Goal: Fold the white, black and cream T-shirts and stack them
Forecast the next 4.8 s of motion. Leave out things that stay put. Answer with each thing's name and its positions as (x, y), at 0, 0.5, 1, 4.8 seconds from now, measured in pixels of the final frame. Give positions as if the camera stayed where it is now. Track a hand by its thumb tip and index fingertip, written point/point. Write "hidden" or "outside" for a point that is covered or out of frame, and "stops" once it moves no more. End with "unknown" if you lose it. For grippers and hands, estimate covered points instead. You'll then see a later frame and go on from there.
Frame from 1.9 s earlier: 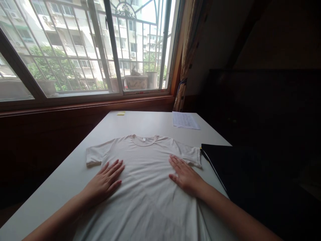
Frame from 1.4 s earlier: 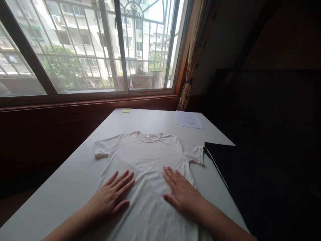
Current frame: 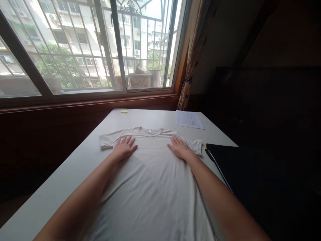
white T-shirt: (149, 175) (149, 172) (148, 172) (148, 188)
left hand: (137, 146)/(135, 139) (137, 143)/(135, 136) (136, 142)/(135, 135) (113, 220)/(121, 196)
right hand: (168, 144)/(171, 138) (167, 139)/(168, 133) (167, 156)/(167, 146) (182, 220)/(176, 195)

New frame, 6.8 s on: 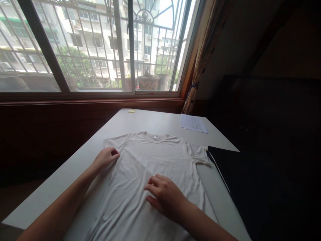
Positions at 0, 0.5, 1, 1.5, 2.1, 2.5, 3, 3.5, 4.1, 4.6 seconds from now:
left hand: (119, 155)/(118, 156) (118, 152)/(117, 153) (117, 147)/(116, 144) (111, 145)/(109, 144) (98, 140)/(98, 141) (118, 149)/(121, 146) (126, 157)/(128, 148) (126, 159)/(129, 150) (141, 142)/(138, 136) (140, 145)/(139, 139)
right hand: (148, 198)/(147, 193) (141, 198)/(142, 196) (142, 196)/(143, 195) (143, 185)/(140, 170) (123, 210)/(120, 185) (121, 208)/(119, 182) (165, 160)/(165, 150) (175, 156)/(175, 150) (171, 146)/(174, 141) (174, 150)/(177, 144)

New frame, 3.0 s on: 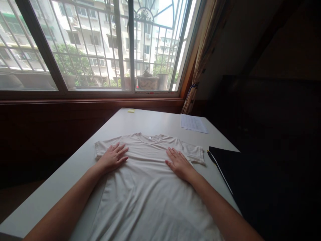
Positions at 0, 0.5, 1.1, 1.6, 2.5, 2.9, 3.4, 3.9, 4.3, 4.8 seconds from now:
left hand: (127, 158)/(129, 149) (127, 160)/(129, 150) (142, 142)/(139, 136) (140, 146)/(140, 139) (136, 148)/(135, 140) (134, 146)/(135, 139) (134, 146)/(135, 139) unknown
right hand: (166, 161)/(167, 151) (177, 157)/(176, 150) (172, 147)/(175, 141) (175, 151)/(178, 144) (182, 150)/(183, 145) (192, 151)/(193, 148) (204, 153)/(202, 154) (199, 153)/(205, 148) (208, 157)/(207, 159) (200, 145)/(200, 148)

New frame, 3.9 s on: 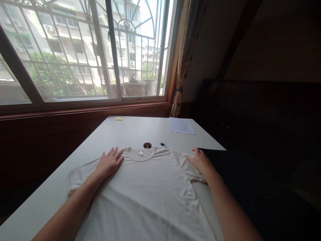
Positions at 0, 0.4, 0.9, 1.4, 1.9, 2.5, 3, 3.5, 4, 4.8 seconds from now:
right hand: (189, 157)/(193, 151) (198, 159)/(197, 161) (188, 149)/(189, 152) (168, 155)/(165, 156) (180, 179)/(180, 176) (176, 170)/(179, 171) (166, 173)/(168, 174) stops

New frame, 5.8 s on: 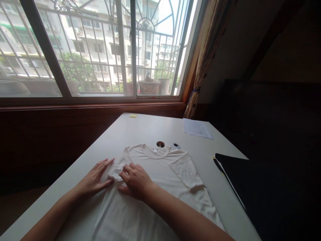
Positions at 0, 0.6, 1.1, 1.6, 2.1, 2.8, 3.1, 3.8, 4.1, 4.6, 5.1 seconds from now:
white T-shirt: (152, 197) (152, 197) (152, 196) (152, 193) (152, 192) (151, 194) (150, 195) (153, 195) (155, 193) (156, 190) (157, 187)
left hand: (110, 179)/(113, 161) (114, 177)/(117, 162) (109, 176)/(114, 177) (110, 176)/(113, 179) (112, 184)/(122, 177) (114, 192)/(125, 186) (116, 185)/(125, 176) (129, 152)/(131, 148) (129, 149)/(128, 145) (130, 148)/(128, 149) (130, 149)/(130, 145)
right hand: (120, 189)/(123, 179) (126, 165)/(126, 166) (132, 166)/(131, 167) (127, 149)/(127, 142) (122, 154)/(122, 148) (132, 151)/(132, 144) (162, 148)/(159, 143) (181, 156)/(183, 149) (185, 154)/(187, 148) (190, 153)/(189, 152) (192, 154)/(192, 155)

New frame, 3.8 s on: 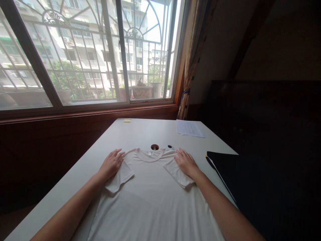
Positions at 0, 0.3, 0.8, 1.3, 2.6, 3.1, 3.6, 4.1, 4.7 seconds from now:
white T-shirt: (150, 199) (152, 197) (152, 194) (152, 191) (154, 193) stops
right hand: (176, 157)/(177, 151) (179, 155)/(181, 148) (184, 153)/(183, 153) (185, 154)/(186, 156) (185, 156)/(186, 151) stops

